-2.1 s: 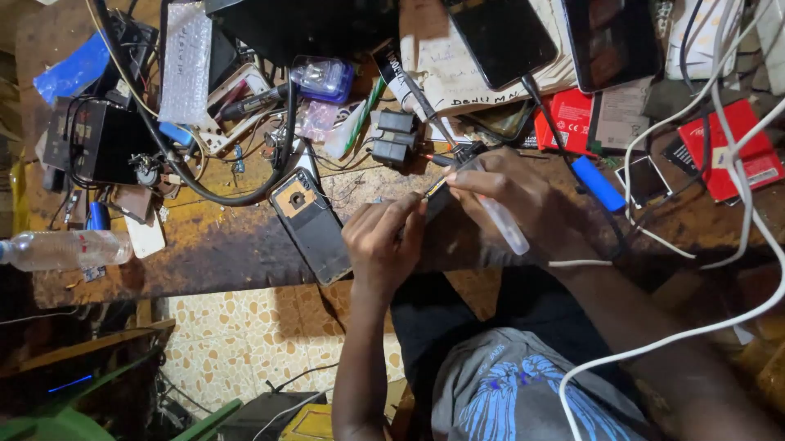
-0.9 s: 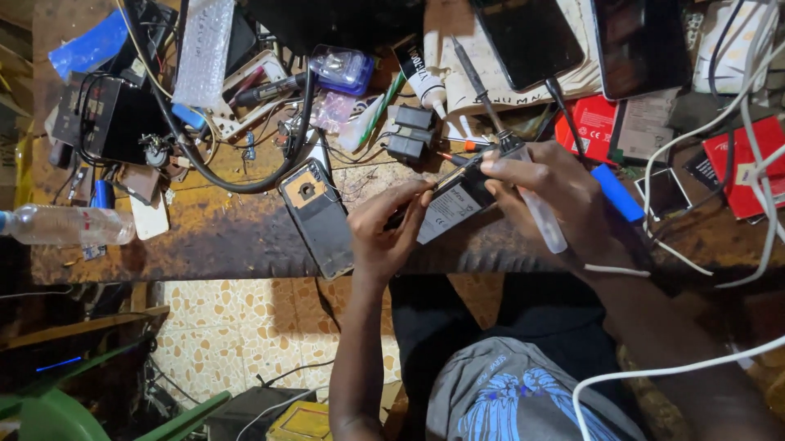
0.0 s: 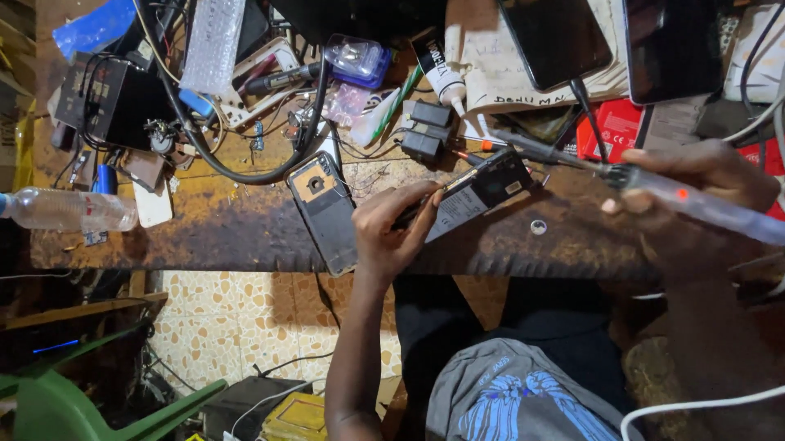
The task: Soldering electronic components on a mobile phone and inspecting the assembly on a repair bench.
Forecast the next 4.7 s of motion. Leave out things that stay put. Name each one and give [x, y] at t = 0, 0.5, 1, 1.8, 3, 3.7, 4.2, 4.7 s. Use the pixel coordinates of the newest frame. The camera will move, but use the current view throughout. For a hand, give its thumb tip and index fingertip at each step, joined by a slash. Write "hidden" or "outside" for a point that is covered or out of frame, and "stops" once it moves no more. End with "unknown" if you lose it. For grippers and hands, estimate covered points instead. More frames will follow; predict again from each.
black smartphone with exposed battery: [466, 198] [459, 209] [466, 244] [456, 214] [458, 218] stops
soldering iron with translucent handle: [638, 181] [666, 174] [683, 186] [593, 188] [571, 165] [564, 162] stops
left hand: [438, 196]/[439, 190] [448, 213]/[448, 215] [473, 279]/[472, 266] [436, 211]/[439, 204] [436, 215]/[436, 211] stops
right hand: [646, 156]/[645, 140] [680, 171]/[668, 158] [723, 186]/[685, 161] [582, 182]/[582, 176] [559, 154]/[560, 159] [556, 151]/[553, 156] [550, 155]/[553, 158] [548, 155]/[551, 158]

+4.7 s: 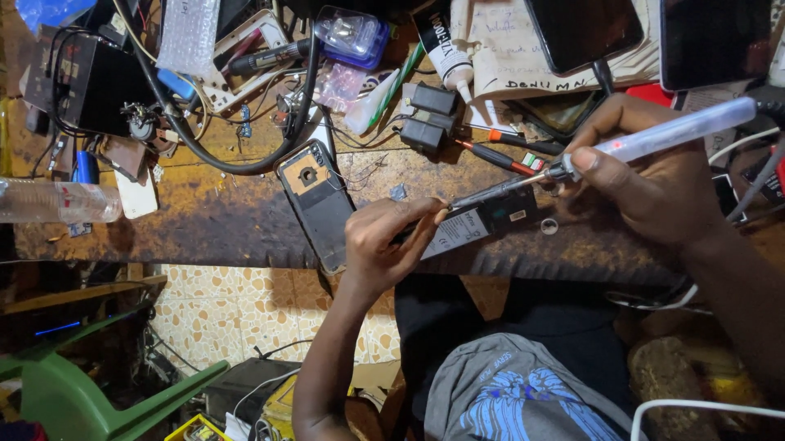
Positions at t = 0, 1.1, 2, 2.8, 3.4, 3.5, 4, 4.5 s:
soldering iron with translucent handle: [586, 163] [612, 153] [625, 149] [626, 150] [622, 156] [617, 162] [594, 169] [593, 168]
right hand: [573, 152]/[575, 155] [604, 143]/[602, 143] [616, 133]/[616, 137] [619, 135]/[617, 137] [614, 144]/[617, 145] [610, 153]/[613, 151] [585, 160]/[588, 161] [585, 163]/[584, 159]

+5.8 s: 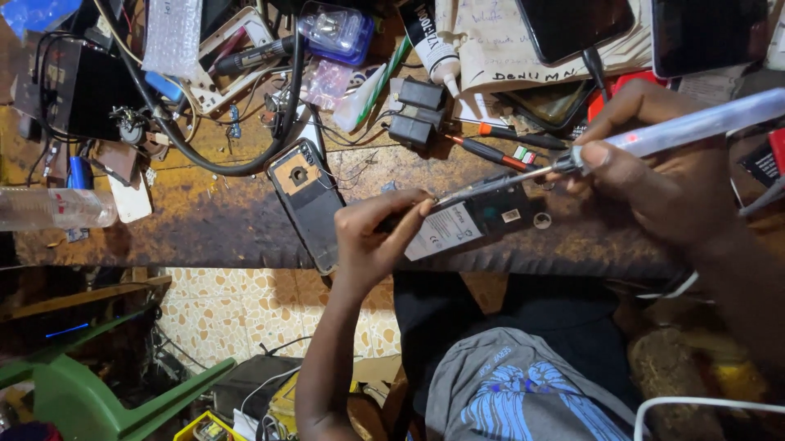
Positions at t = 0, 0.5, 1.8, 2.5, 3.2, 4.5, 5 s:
black smartphone with exposed battery: [461, 220] [459, 212] [454, 207] [434, 204] [441, 204] [435, 219] [434, 220]
soldering iron with translucent handle: [599, 154] [589, 129] hidden [557, 142] [551, 143] [443, 164] [439, 166]
left hand: [429, 207]/[429, 202] [419, 193]/[422, 192] [428, 212]/[428, 187] [412, 212]/[416, 190] [417, 211]/[421, 186] [423, 217]/[411, 195] [422, 218]/[416, 199]
right hand: [585, 146]/[587, 141] [578, 116]/[599, 115] unknown

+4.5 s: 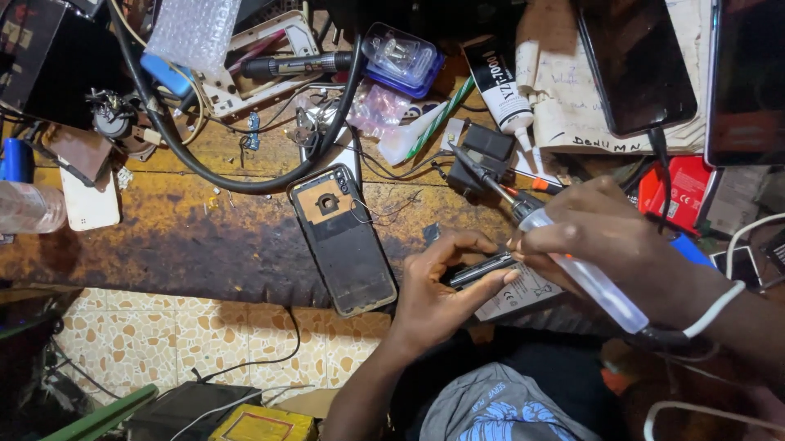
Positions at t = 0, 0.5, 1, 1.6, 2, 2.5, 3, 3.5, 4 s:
black smartphone with exposed battery: [525, 279] [526, 281] [537, 269] [536, 267] [530, 269] stops
soldering iron with translucent handle: [540, 223] [535, 225] [688, 208] [707, 228] [658, 229] stops
left hand: [512, 276]/[493, 249] [514, 277]/[502, 255] [511, 273]/[502, 246] [513, 273]/[508, 244] [508, 276]/[503, 249] stops
right hand: [524, 256]/[532, 252] [531, 258]/[527, 256] [696, 196]/[680, 176] [669, 313]/[663, 299] [689, 219]/[670, 206] [685, 226]/[667, 207] [684, 223]/[670, 205] [681, 227]/[664, 215] [682, 226]/[663, 212]

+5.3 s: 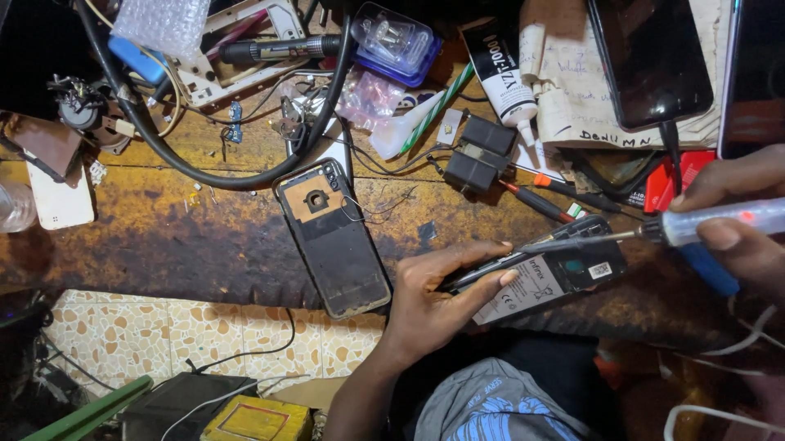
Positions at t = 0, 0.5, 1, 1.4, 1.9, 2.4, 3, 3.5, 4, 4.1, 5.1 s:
black smartphone with exposed battery: [536, 271] [536, 271] [539, 271] [542, 284] [575, 363] [578, 331] [585, 318] [586, 372] [595, 381] [593, 380] [611, 397]
soldering iron with translucent handle: [675, 228] [714, 198] [741, 178] [705, 193] outside outside [729, 263] [661, 322] [668, 316] [667, 315] [716, 371]
left hand: [510, 278]/[505, 247] [512, 274]/[508, 243] [513, 278]/[510, 250] [513, 306]/[517, 284] [577, 433]/[592, 416] [546, 358]/[560, 356] [545, 339]/[535, 325] [576, 367]/[566, 342] [597, 382]/[572, 362] [597, 384]/[568, 363] [613, 410]/[550, 424]

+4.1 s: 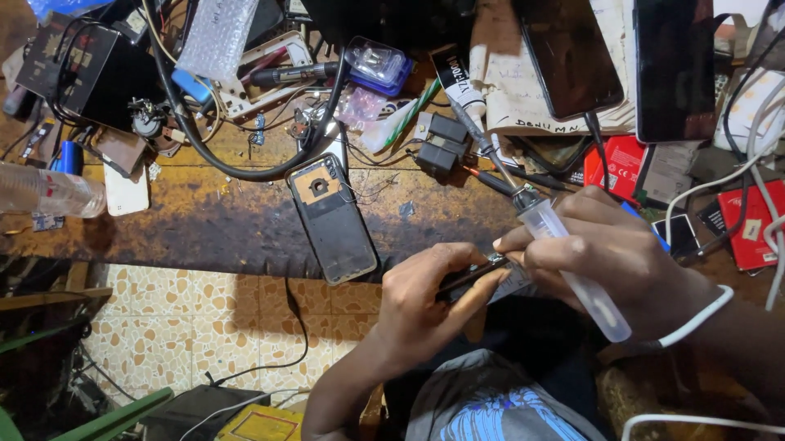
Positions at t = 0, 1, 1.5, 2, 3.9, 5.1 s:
black smartphone with exposed battery: [495, 271] [507, 281] [522, 266] [529, 244] [525, 241] [508, 238]
soldering iron with translucent handle: [537, 214] [569, 248] [606, 261] [776, 258] hidden hidden
left hand: [502, 277]/[480, 262] [514, 296]/[469, 309] [520, 290]/[483, 315] [521, 278]/[488, 307] [508, 271]/[491, 266] [510, 277]/[504, 270]
right hand: [524, 272]/[533, 265] [556, 307]/[557, 302] [543, 293]/[583, 306] [768, 288]/[753, 254] unknown

